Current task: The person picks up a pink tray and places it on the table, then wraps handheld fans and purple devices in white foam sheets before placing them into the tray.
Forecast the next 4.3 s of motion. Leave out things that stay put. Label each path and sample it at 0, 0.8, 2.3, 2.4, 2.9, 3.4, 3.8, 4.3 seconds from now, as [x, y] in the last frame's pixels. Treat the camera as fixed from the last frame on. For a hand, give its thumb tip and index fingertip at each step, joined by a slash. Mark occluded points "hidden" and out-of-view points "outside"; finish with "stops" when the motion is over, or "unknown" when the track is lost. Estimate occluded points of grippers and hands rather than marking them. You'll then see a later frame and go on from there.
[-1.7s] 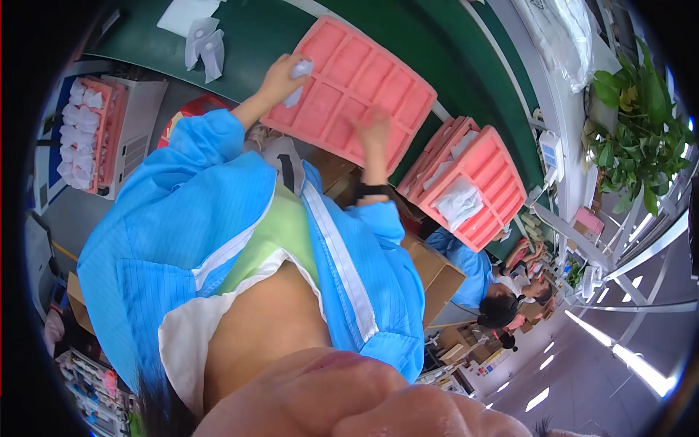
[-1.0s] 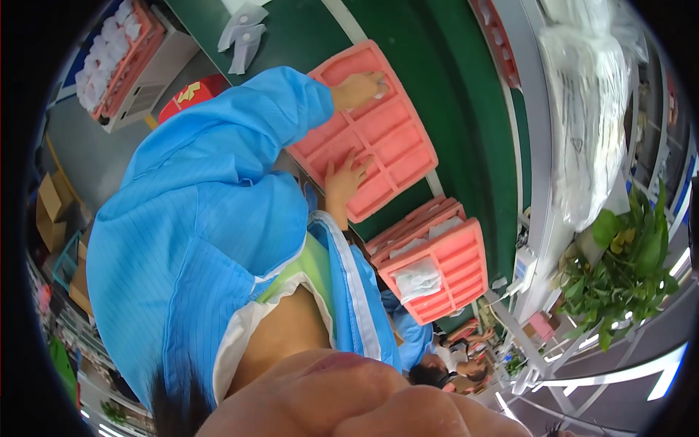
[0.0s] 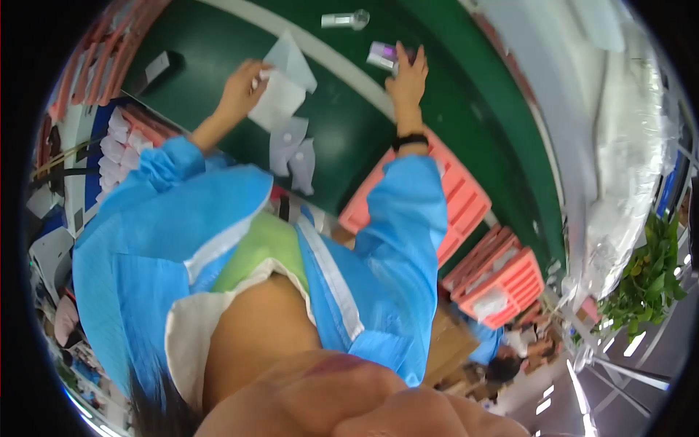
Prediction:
pink compartment tray: hidden hidden hidden [359, 104] [359, 104] [359, 104] [359, 102] [379, 154]
purple handheld fan: [391, 51] [343, 127] hidden hidden hidden hidden hidden hidden
white handheld fan: [383, 62] [341, 140] hidden hidden hidden hidden hidden hidden
left hand: [264, 88]/[271, 77] [285, 129]/[290, 117] unknown
right hand: [392, 74]/[398, 45] [375, 125]/[353, 113] [373, 145]/[369, 145] [386, 140]/[381, 139] [376, 88]/[374, 87] [356, 111]/[356, 111] [358, 107]/[363, 104] [385, 142]/[389, 140]

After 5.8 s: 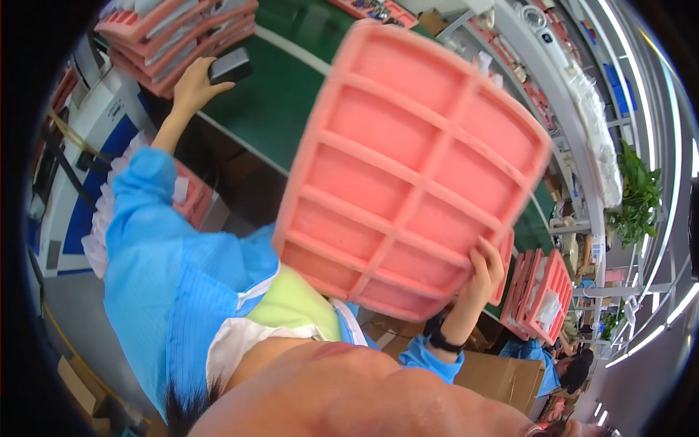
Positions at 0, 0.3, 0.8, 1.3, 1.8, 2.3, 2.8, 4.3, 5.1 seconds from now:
pink compartment tray: [413, 180] [336, 131] [347, 130] [268, 123] [272, 136] [286, 143] [278, 157] stops
white handheld fan: hidden hidden hidden [451, 161] [451, 161] [452, 161] [459, 169] [425, 244] [426, 243]
white foam sleeve: hidden hidden hidden hidden hidden [352, 175] [355, 176] [407, 216] [422, 227]
left hand: [227, 82]/[216, 56] outside outside [258, 111]/[263, 75] [243, 182]/[247, 160] [266, 168]/[278, 151] [356, 175]/[360, 167] [374, 212]/[375, 209] [393, 248]/[411, 236]
right hand: [474, 254]/[480, 239] [412, 119]/[408, 99] [419, 105]/[414, 91] [326, 121]/[333, 106] [350, 141]/[349, 128] [454, 166]/[456, 157] [449, 162]/[444, 162] [407, 235]/[391, 214] [412, 232]/[416, 229]

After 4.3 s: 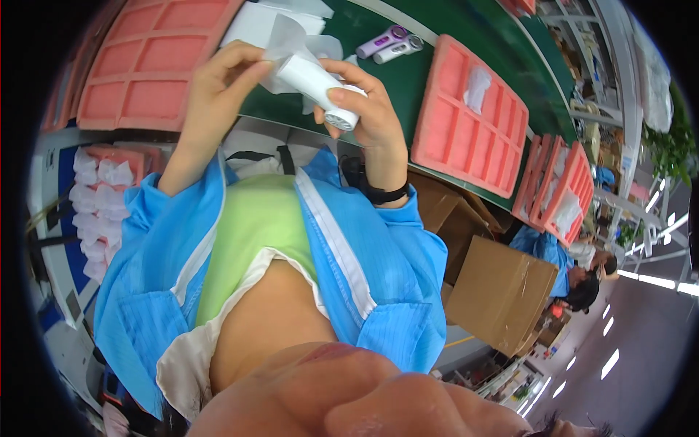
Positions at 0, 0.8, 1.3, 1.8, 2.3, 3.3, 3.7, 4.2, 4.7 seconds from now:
white handheld fan: [319, 90] [341, 92] [332, 91] [462, 13] [493, 42] stops
purple handheld fan: outside outside outside outside outside [330, 74] [281, 79] [235, 80] [192, 56]
white foam sleeve: [284, 49] [322, 62] [330, 97] [462, 13] [493, 42] stops
white foam sleeve: hidden hidden hidden [267, 30] [275, 31] [310, 54] [290, 97] [246, 95] [192, 62]
left hand: [271, 69]/[274, 63] [319, 114]/[338, 90] [315, 83]/[319, 64] [287, 46]/[291, 36] [294, 40]/[290, 38] [315, 91]/[322, 62] [304, 102]/[304, 65] [262, 91]/[259, 53] [210, 73]/[211, 39]
right hand: [332, 89]/[312, 66] [347, 85]/[359, 81] [330, 96]/[331, 59] [458, 3]/outside outside [336, 71]/[352, 66] [353, 73]/[340, 36] [264, 92]/[278, 56] [278, 99]/[298, 53]

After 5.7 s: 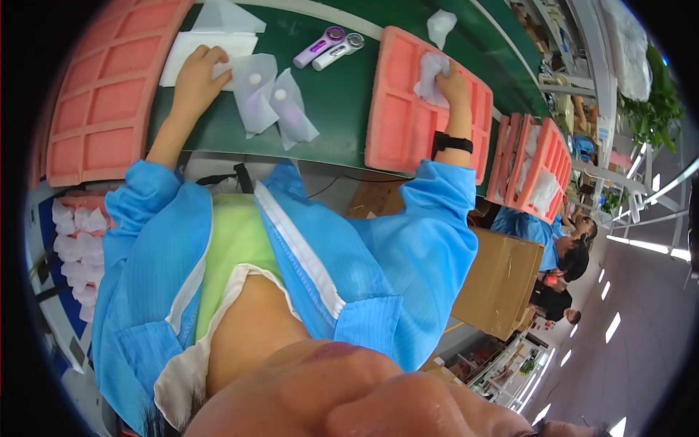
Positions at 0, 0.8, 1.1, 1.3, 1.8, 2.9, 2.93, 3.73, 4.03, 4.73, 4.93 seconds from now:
pink compartment tray: [109, 93] [109, 93] [109, 93] [109, 93] [109, 93] [99, 113] [96, 116] [78, 147] stops
foam-wrapped fan: [255, 93] [255, 93] [258, 91] [266, 97] [279, 82] [88, 123] [88, 124] [96, 124] stops
foam-wrapped fan: [291, 109] [291, 109] [285, 94] [283, 84] [283, 78] [92, 141] [92, 141] [97, 144] stops
purple handheld fan: [319, 46] [302, 35] [314, 33] [314, 33] [314, 33] [314, 33] [314, 33] [299, 19] [254, 75] [254, 110] [223, 110]
white foam sleeve: hidden hidden hidden hidden hidden hidden hidden [199, 57] [209, 60] [236, 85] [230, 123]
left hand: [223, 69]/[223, 57] [229, 67]/[232, 58] [234, 76]/[245, 53] [247, 98]/[271, 64] [214, 118]/[217, 77] [85, 191]/[83, 187] [84, 192]/[82, 189] [240, 61]/[233, 53] [228, 60]/[224, 53] [245, 121]/[241, 82] [249, 132]/[237, 79]
right hand: [436, 71]/[449, 58] [306, 59]/[313, 34] [287, 113]/[301, 73] [281, 103]/[303, 64] [276, 103]/[299, 53] [113, 137]/[94, 112] [116, 133]/[98, 107] [297, 36]/[306, 21] [266, 60]/[251, 59] [264, 85]/[278, 81] [296, 83]/[271, 55]

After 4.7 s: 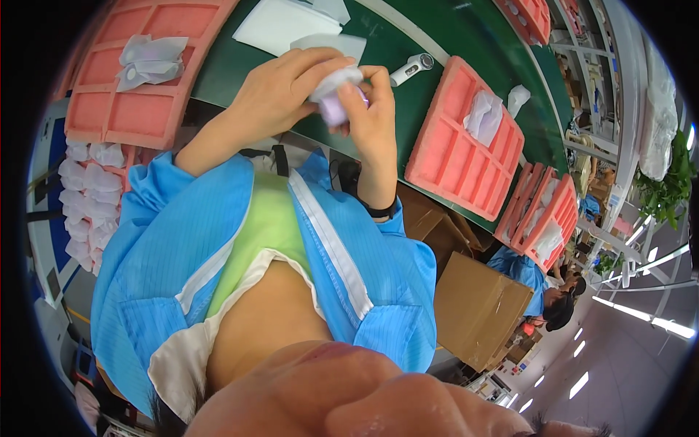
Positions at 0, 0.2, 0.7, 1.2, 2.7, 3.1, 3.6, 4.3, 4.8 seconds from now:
purple handheld fan: [339, 101] [324, 90] [377, 122] [490, 123] [497, 126] stops
white handheld fan: [411, 69] [411, 69] [411, 69] [411, 69] [343, 101] [323, 92] [448, 20] [463, 34] [463, 34]
white foam sleeve: [333, 71] [329, 106] [381, 123] [490, 123] [497, 126] stops
white foam sleeve: hidden hidden [307, 30] [290, 30] [332, 65] [316, 110] [448, 20] [463, 34] [463, 34]
folded white foam sleeve: [331, 10] [331, 10] [331, 10] [331, 10] [331, 10] [331, 10] [331, 10] outside [312, 22]
left hand: [320, 107]/[333, 69] [329, 119]/[336, 65] [313, 63]/[311, 54] [306, 49]/[299, 37] [328, 103]/[344, 75] [315, 81]/[319, 55] [316, 41]/[313, 27] outside [301, 25]/[297, 10]
right hand: [348, 79]/[357, 79] [395, 93]/[367, 55] [364, 128]/[389, 92] [491, 120]/[505, 117] [351, 84]/[359, 82] [368, 81]/[336, 53] [442, 10]/[459, 1] [324, 2]/[322, 7] [341, 29]/[330, 35]

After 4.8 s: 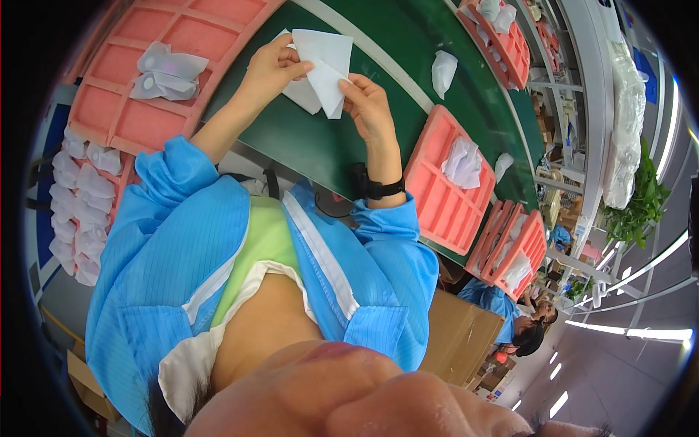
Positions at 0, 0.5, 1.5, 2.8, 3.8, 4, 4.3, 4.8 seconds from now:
white handheld fan: hidden hidden outside [382, 114] [348, 107] [366, 122] [341, 102] [342, 120]
folded white foam sleeve: [324, 66] [314, 67] [301, 59] [302, 68] [338, 85] [368, 106] [359, 116] [353, 134]
left hand: [313, 65]/[310, 49] [288, 55]/[302, 27] [322, 74]/[317, 63] [326, 75]/[321, 69] [317, 75]/[323, 66] [338, 137]/[356, 130] [337, 134]/[355, 95] [335, 102]/[336, 83]
right hand: [348, 74]/[336, 78] [329, 52]/[329, 55] outside [378, 117]/[377, 115] [346, 106]/[349, 92] [369, 108]/[380, 112] [399, 121]/[395, 104] [335, 119]/[352, 78]

